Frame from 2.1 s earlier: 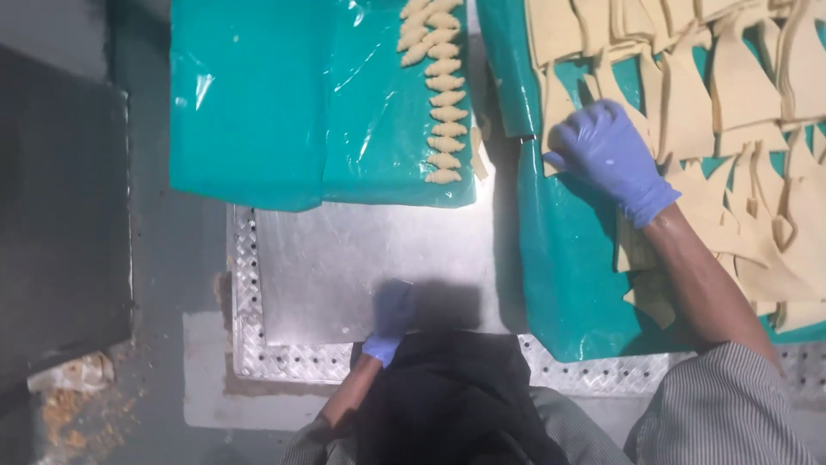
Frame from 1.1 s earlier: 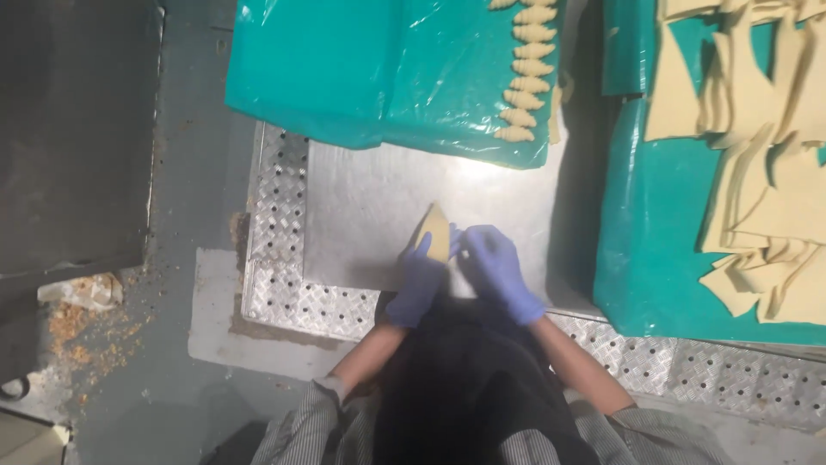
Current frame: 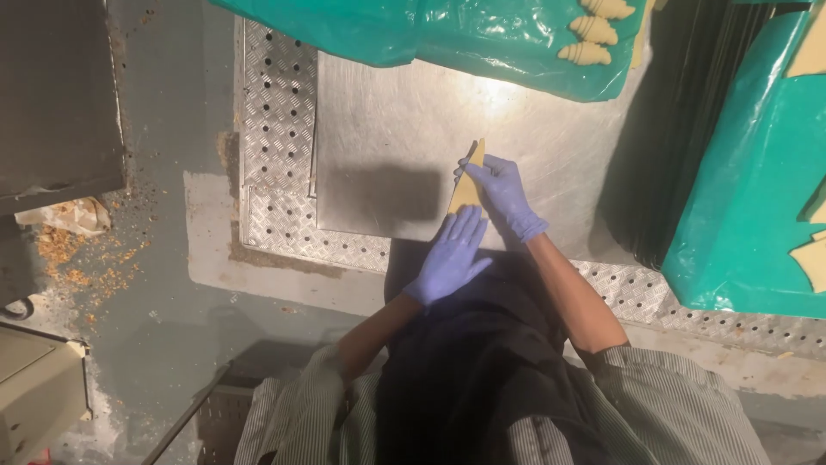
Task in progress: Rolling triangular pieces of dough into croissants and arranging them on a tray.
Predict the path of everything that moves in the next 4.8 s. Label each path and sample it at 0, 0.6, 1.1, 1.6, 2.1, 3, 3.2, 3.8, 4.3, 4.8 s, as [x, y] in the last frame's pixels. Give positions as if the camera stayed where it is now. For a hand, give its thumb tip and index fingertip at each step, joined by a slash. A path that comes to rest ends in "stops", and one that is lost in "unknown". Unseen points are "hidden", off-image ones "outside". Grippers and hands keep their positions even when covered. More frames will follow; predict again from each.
triangular croissant dough piece: [469, 185] [471, 161] [469, 137] [468, 136] [470, 156] stops
left hand: [489, 258]/[479, 221] [491, 249]/[478, 201] [493, 247]/[480, 198] [495, 247]/[480, 199] [452, 229]/[450, 206] [454, 205]/[455, 195] [456, 203]/[460, 181] [460, 215]/[457, 203] [461, 205]/[458, 194] [459, 207]/[461, 200]
right hand: [465, 167]/[459, 168] [469, 125]/[461, 129] [465, 58]/[457, 66] [473, 33]/[466, 42] [482, 204]/[485, 183] [477, 206]/[477, 195] [477, 205]/[477, 193] [472, 212]/[478, 199] [472, 205]/[479, 192] [473, 207]/[474, 201]

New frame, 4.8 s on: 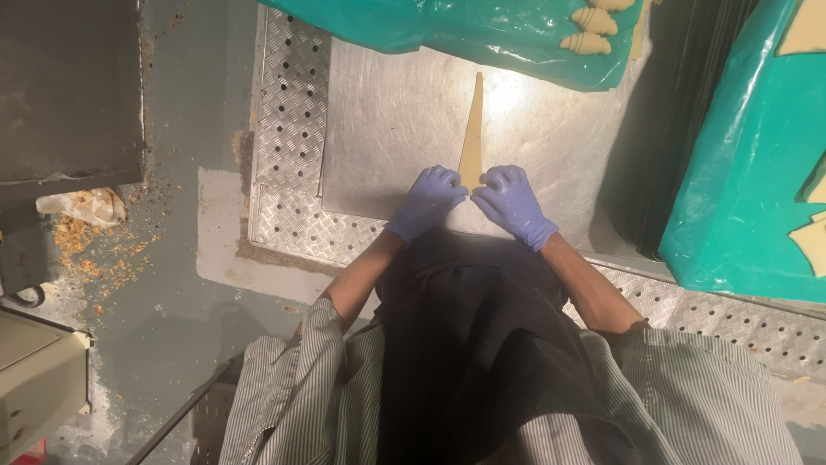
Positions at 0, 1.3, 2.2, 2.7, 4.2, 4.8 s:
triangular croissant dough piece: [471, 149] [473, 146] [471, 154] [469, 152] [531, 163] [538, 169]
left hand: [463, 199]/[464, 193] [466, 193]/[464, 187] [468, 193]/[468, 177] [474, 182]/[480, 163] [526, 185]/[536, 164] [527, 180]/[540, 159]
right hand: [476, 200]/[477, 194] [474, 195]/[474, 186] [474, 192]/[475, 180] [473, 184]/[484, 155] [536, 179]/[544, 176] [547, 176]/[557, 172]

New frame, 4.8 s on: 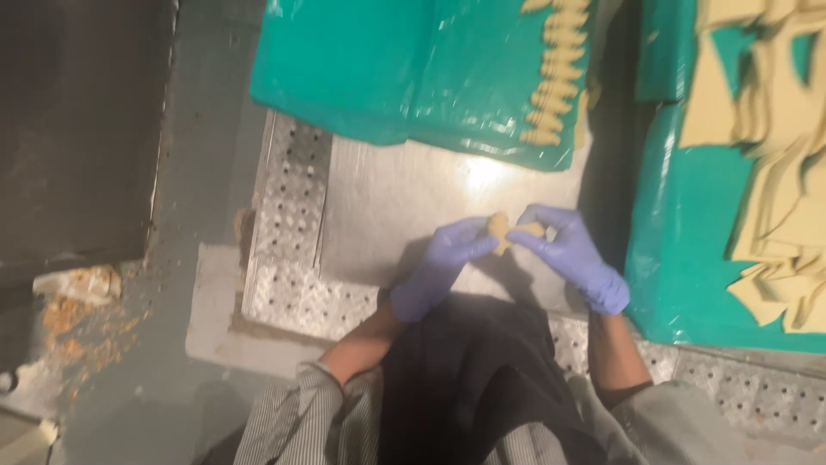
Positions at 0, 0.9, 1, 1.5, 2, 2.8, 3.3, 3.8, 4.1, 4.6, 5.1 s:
triangular croissant dough piece: [501, 231] [514, 224] [514, 224] [515, 223] [514, 222] [520, 228] [520, 231] [522, 222] stops
left hand: [491, 242]/[503, 222] [506, 240]/[514, 215] [508, 240]/[515, 214] [507, 234]/[517, 213] [503, 229]/[517, 211] [508, 238]/[516, 220] [512, 238]/[523, 220] [519, 238]/[528, 211] stops
right hand: [509, 237]/[518, 233] [517, 236]/[524, 231] [517, 236]/[525, 232] [527, 226]/[537, 213] [726, 438]/[724, 407] [520, 249]/[520, 216] [539, 239]/[538, 238] stops

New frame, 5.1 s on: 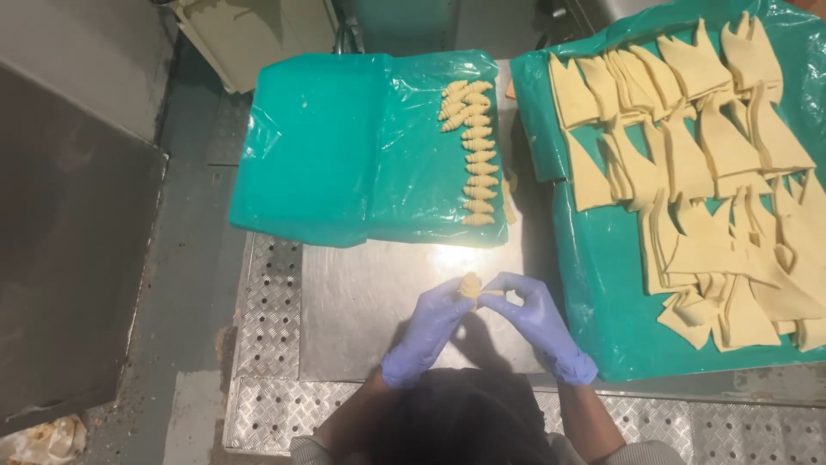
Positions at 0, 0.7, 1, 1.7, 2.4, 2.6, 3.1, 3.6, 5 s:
triangular croissant dough piece: [471, 287] [474, 289] [476, 290] [471, 293] [472, 295] [475, 299] [477, 292] [447, 162] [450, 150]
left hand: [469, 300]/[477, 282] [470, 297]/[474, 277] [468, 296]/[476, 278] [470, 302]/[475, 282] [468, 304]/[473, 284] [470, 306]/[481, 295] [475, 298]/[482, 287] [449, 173]/[445, 161] [481, 309]/[478, 315]
right hand: [483, 300]/[482, 302] [487, 298]/[487, 299] [486, 298]/[489, 299] [484, 303]/[486, 305] [485, 301]/[484, 303] [486, 304]/[491, 301] [484, 295]/[480, 276] [483, 302]/[476, 299] [584, 234]/[584, 186]

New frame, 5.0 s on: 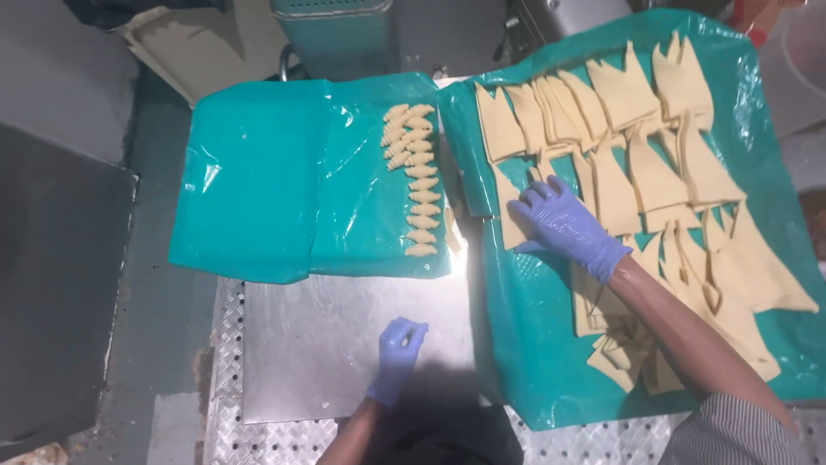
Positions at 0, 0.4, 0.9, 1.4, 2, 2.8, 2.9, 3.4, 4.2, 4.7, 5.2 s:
triangular croissant dough piece: [511, 213] [501, 213] [516, 180] [369, 358] [359, 378] [357, 364] [358, 359] [360, 339] [361, 333] [357, 357] [371, 357]
left hand: [424, 329]/[421, 335] [440, 327]/[439, 330] [448, 333]/[455, 335] [360, 348]/[381, 330] [355, 377]/[379, 364] [384, 432]/[374, 386] [384, 432]/[374, 385] [386, 431]/[377, 384] [384, 430]/[374, 384] [356, 418]/[354, 392] [343, 400]/[349, 395]
right hand: [518, 253]/[515, 204] [520, 253]/[513, 236] [531, 162]/[529, 169] [388, 380]/[385, 372] [363, 357]/[353, 359] [358, 352]/[353, 357] [359, 343]/[354, 348] [360, 289]/[354, 295] [364, 255]/[360, 260] [361, 313]/[364, 304] [391, 405]/[387, 395]

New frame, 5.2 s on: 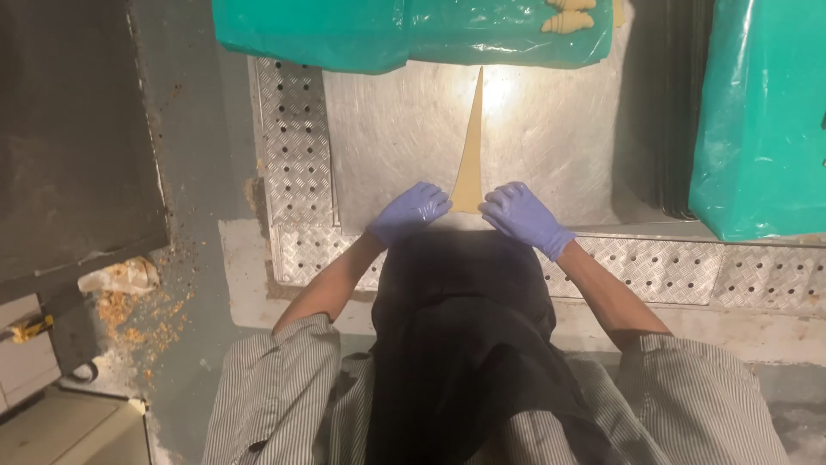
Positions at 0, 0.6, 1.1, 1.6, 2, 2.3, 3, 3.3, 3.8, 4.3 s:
left hand: [434, 210]/[441, 204] [450, 205]/[455, 189] [440, 217]/[446, 204] [454, 209]/[442, 206] [453, 208]/[453, 190] [453, 207]/[456, 195] [449, 212]/[452, 203] [450, 210]/[453, 206] [449, 207]/[449, 201] [448, 205]/[452, 198]
right hand: [486, 218]/[484, 206] [470, 207]/[468, 195] [473, 221]/[473, 207] [464, 214]/[474, 207] [463, 209]/[472, 190] [464, 216]/[467, 207] [465, 210]/[467, 203] stops

